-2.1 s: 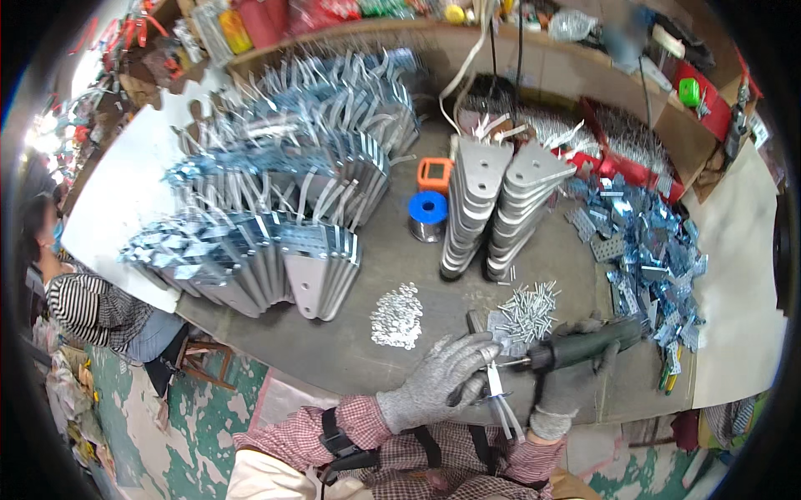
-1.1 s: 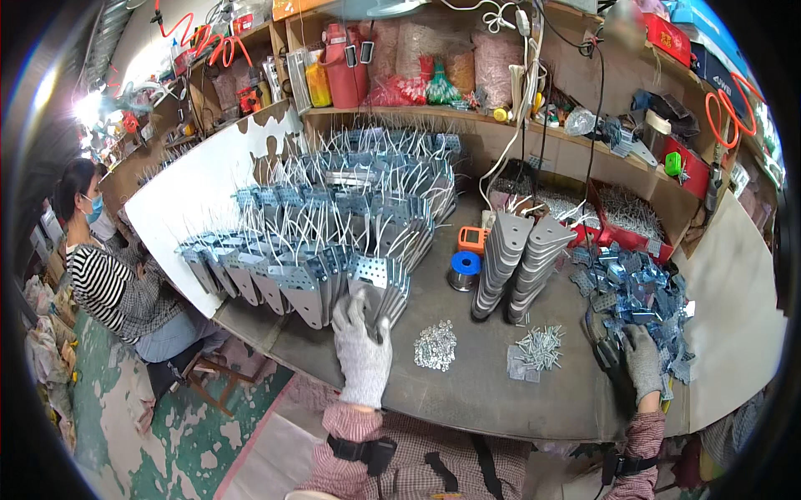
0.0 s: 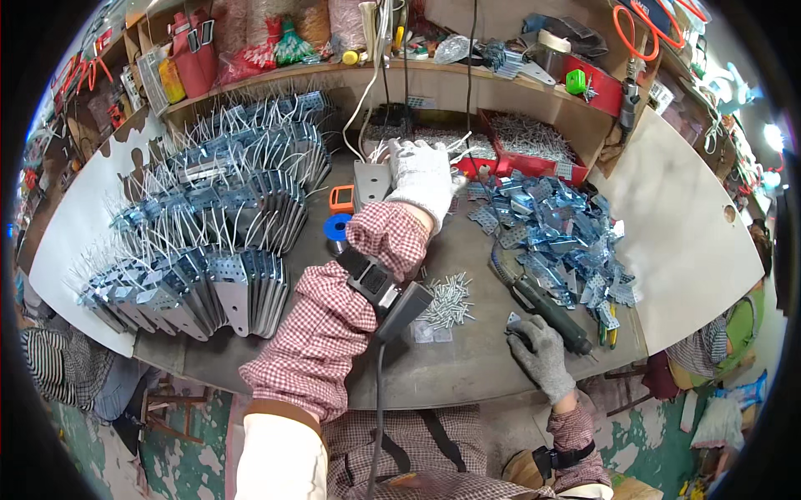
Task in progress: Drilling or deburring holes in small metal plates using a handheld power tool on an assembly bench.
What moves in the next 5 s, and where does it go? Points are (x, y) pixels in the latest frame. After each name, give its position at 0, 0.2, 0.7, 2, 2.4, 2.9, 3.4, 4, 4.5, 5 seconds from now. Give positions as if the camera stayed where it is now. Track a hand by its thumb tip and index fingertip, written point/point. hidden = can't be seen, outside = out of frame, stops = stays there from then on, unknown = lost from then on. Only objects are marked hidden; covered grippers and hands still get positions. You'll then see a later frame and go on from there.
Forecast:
grey triangular plate with wires: (451, 179) (493, 226) (423, 368) (428, 362) (429, 364) (520, 354) hidden hidden (448, 374) (419, 386)
blue perforated bracket: (514, 325) (526, 329) (445, 366) (452, 356) (453, 350) (526, 347) hidden hidden (444, 330) (428, 338)
blue perforated bracket: hidden hidden hidden hidden hidden hidden hidden (455, 253) (423, 361) (400, 361)
left hand: (460, 180)/(433, 149) (492, 251)/(492, 183) (437, 401)/(435, 334) (444, 389)/(444, 329) (442, 384)/(448, 328) (513, 324)/(512, 309) (494, 229)/(488, 216) (437, 258)/(450, 219) (419, 358)/(426, 327) (394, 360)/(404, 330)
right hand: (512, 341)/(515, 329) (526, 344)/(525, 330) (467, 382)/(457, 372) (478, 298)/(477, 281) (447, 382)/(439, 367) (500, 387)/(521, 360) (610, 244)/(615, 222) (574, 229)/(572, 197) (447, 370)/(446, 330) (425, 389)/(411, 354)

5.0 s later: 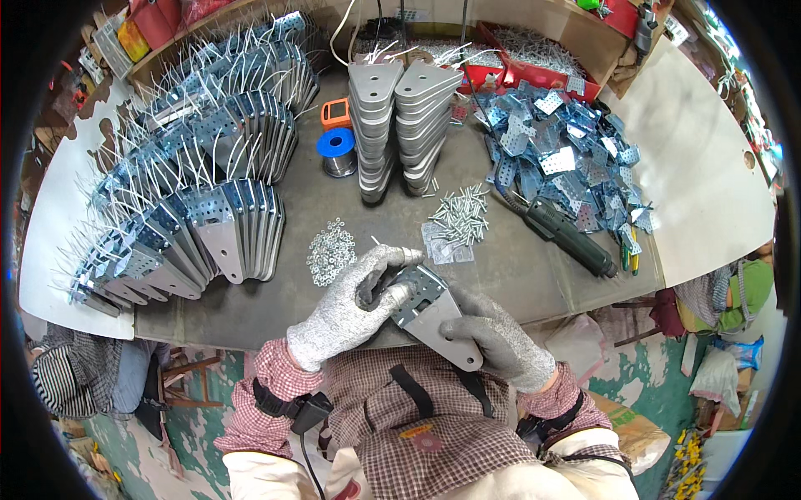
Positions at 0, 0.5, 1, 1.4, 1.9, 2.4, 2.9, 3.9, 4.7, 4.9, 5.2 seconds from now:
dark green electric screwdriver: (567, 237) (567, 237) (563, 232) (589, 220) (522, 262) (522, 264) (523, 265) (522, 257) (519, 258) (518, 259) (521, 265)
grey triangular plate with wires: (439, 321) (420, 298) (426, 295) (426, 294) (424, 307) (427, 305) (429, 306) stops
blue perforated bracket: (443, 263) (425, 275) (431, 275) (428, 274) (423, 283) stops
blue perforated bracket: (416, 294) (415, 277) stops
left hand: (408, 293)/(417, 257) (430, 340)/(408, 289) (444, 337)/(415, 293) (437, 333)/(412, 291) (441, 349)/(413, 294) (440, 350)/(418, 301) (438, 350)/(419, 297) (370, 292)/(366, 279) (413, 323)/(414, 304) (415, 319)/(415, 290) (423, 312)/(415, 300)
right hand: (448, 324)/(426, 284) (427, 324)/(424, 270) (569, 256)/(586, 226) (617, 219)/(591, 190) (570, 237)/(548, 225) (570, 236)/(551, 225) (570, 238)/(550, 224) (563, 227)/(541, 213) (560, 228)/(542, 223) (564, 228)/(544, 223) (566, 234)/(548, 226)

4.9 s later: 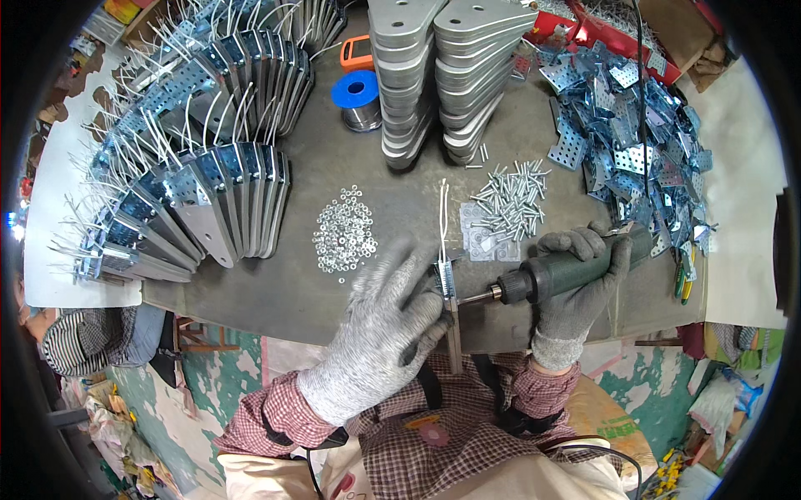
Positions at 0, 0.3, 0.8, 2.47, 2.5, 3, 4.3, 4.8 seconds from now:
grey triangular plate with wires: (452, 319) (453, 322) (437, 316) (444, 263) (443, 262) (443, 256) (445, 258) (446, 272)
blue perforated bracket: (452, 279) (453, 280) (435, 277) (455, 302) (454, 301) (461, 293) (457, 295) (453, 298)
blue perforated bracket: (442, 279) (444, 280) (419, 283) (444, 306) (444, 305) (449, 298) stops
left hand: (434, 328)/(439, 295) (445, 322)/(438, 306) (419, 327)/(409, 296) (462, 333)/(455, 267) (461, 332)/(455, 268) (478, 325)/(460, 256) (443, 294)/(430, 281) (432, 291)/(447, 275)
right hand: (632, 243)/(611, 232) (633, 252)/(615, 237) (615, 243)/(593, 219) (628, 245)/(609, 221) (628, 245)/(609, 222) (627, 237)/(608, 214) (625, 236)/(607, 228) (624, 237)/(595, 233)

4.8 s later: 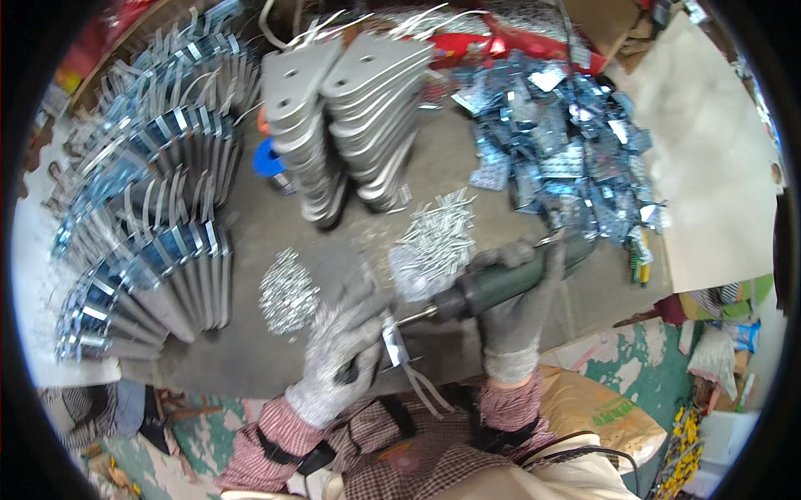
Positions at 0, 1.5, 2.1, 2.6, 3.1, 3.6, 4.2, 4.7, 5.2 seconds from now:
dark green electric screwdriver: (511, 280) (581, 253) (589, 271) stops
grey triangular plate with wires: (386, 319) (171, 299) (157, 312) stops
grey triangular plate with wires: (297, 80) (297, 80) (320, 33) (416, 340) (423, 333) (426, 332) (424, 332) (426, 334) (423, 321)
blue perforated bracket: (389, 345) (146, 268) (134, 288) stops
blue perforated bracket: hidden hidden (499, 293) (500, 340) (455, 326) (458, 324) (448, 327) (451, 331) (457, 310)
left hand: (376, 338)/(387, 321) (196, 327)/(155, 316) (342, 49)/(275, 37) (430, 377)/(426, 286) (442, 367)/(433, 284) (445, 366)/(432, 285) (447, 365)/(433, 284) (448, 367)/(432, 287) (446, 351)/(436, 271)
right hand: (562, 247)/(530, 250) (615, 202)/(630, 183) (512, 284)/(511, 266) (517, 316)/(506, 299) (476, 250)/(481, 221) (480, 240)/(483, 220) (451, 314)/(455, 299) (450, 322)/(456, 308) (467, 235)/(477, 208)

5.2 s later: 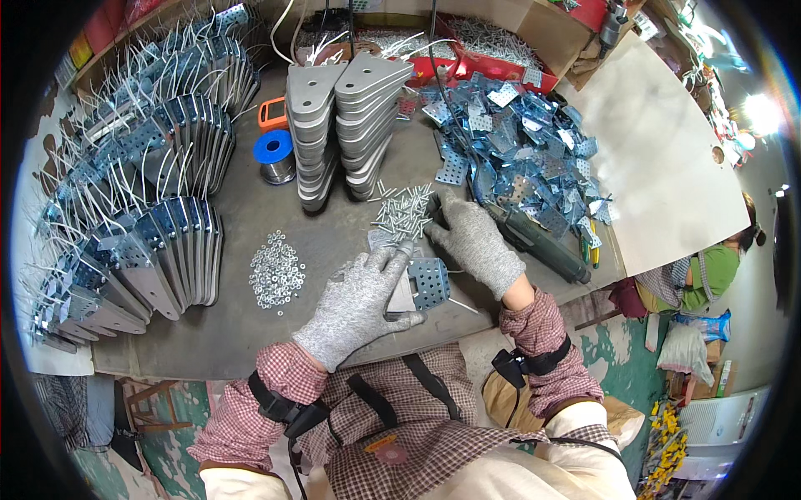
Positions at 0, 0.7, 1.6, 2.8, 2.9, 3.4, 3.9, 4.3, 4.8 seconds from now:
dark green electric screwdriver: (542, 245) (542, 245) (542, 245) (542, 245) (542, 245) (542, 245) (529, 238) (501, 243) (488, 265)
grey triangular plate with wires: (400, 292) (403, 293) (477, 307) (394, 334) (395, 335) (390, 307) (393, 323) (387, 321) (388, 330)
blue perforated bracket: (429, 282) (432, 274) (482, 285) hidden hidden (389, 281) (392, 290) (382, 294) (381, 298)
blue perforated bracket: (452, 169) (452, 169) (448, 214) (369, 304) (371, 305) (375, 280) (379, 290) (371, 294) (372, 299)
left hand: (421, 322)/(410, 249) (416, 319)/(417, 248) (413, 218)/(429, 209) (355, 313)/(342, 290) (357, 313)/(344, 290) (375, 330)/(373, 289) (396, 351)/(372, 298) (396, 357)/(366, 302) (392, 360)/(372, 302)
right hand: (434, 224)/(443, 202) (429, 320)/(414, 299) (465, 323)/(482, 291) (400, 342)/(380, 286) (401, 343)/(383, 286) (377, 333)/(390, 277) (538, 260)/(549, 222) (559, 228)/(521, 191) (539, 240)/(518, 227)

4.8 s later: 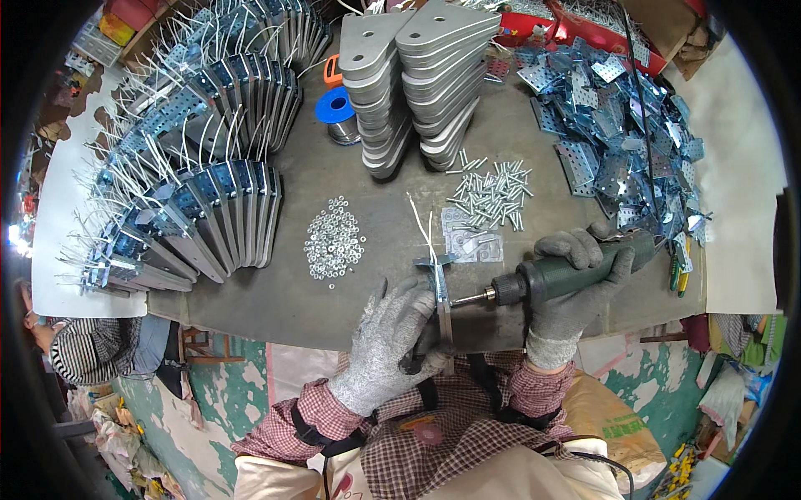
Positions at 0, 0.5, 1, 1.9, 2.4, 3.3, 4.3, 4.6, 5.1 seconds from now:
dark green electric screwdriver: (569, 272) (566, 268) (566, 265) (560, 267) (560, 273) (555, 260) (566, 258) stops
grey triangular plate with wires: (446, 319) (445, 318) (444, 317) (447, 321) (445, 325) (436, 319) (443, 280) (435, 265) (440, 267)
blue perforated bracket: (446, 282) (445, 283) (446, 280) (443, 282) (443, 287) (424, 283) (465, 317) (452, 301) (455, 306)
blue perforated bracket: (436, 282) (434, 283) (435, 280) (434, 282) (434, 288) (410, 291) (454, 321) (442, 305) (445, 309)
left hand: (442, 352)/(432, 289) (431, 333)/(411, 275) (362, 249)/(363, 235) (424, 335)/(426, 314) (434, 334)/(426, 313) (423, 329)/(409, 307) (450, 339)/(434, 320) (452, 336)/(434, 310) (461, 341)/(459, 303)
right hand: (632, 253)/(611, 233) (625, 249)/(604, 230) (621, 241)/(600, 217) (618, 239)/(594, 229) (624, 249)/(603, 241) (596, 233)/(571, 218) (621, 238)/(594, 211) (627, 247)/(605, 216) (626, 240)/(604, 218)

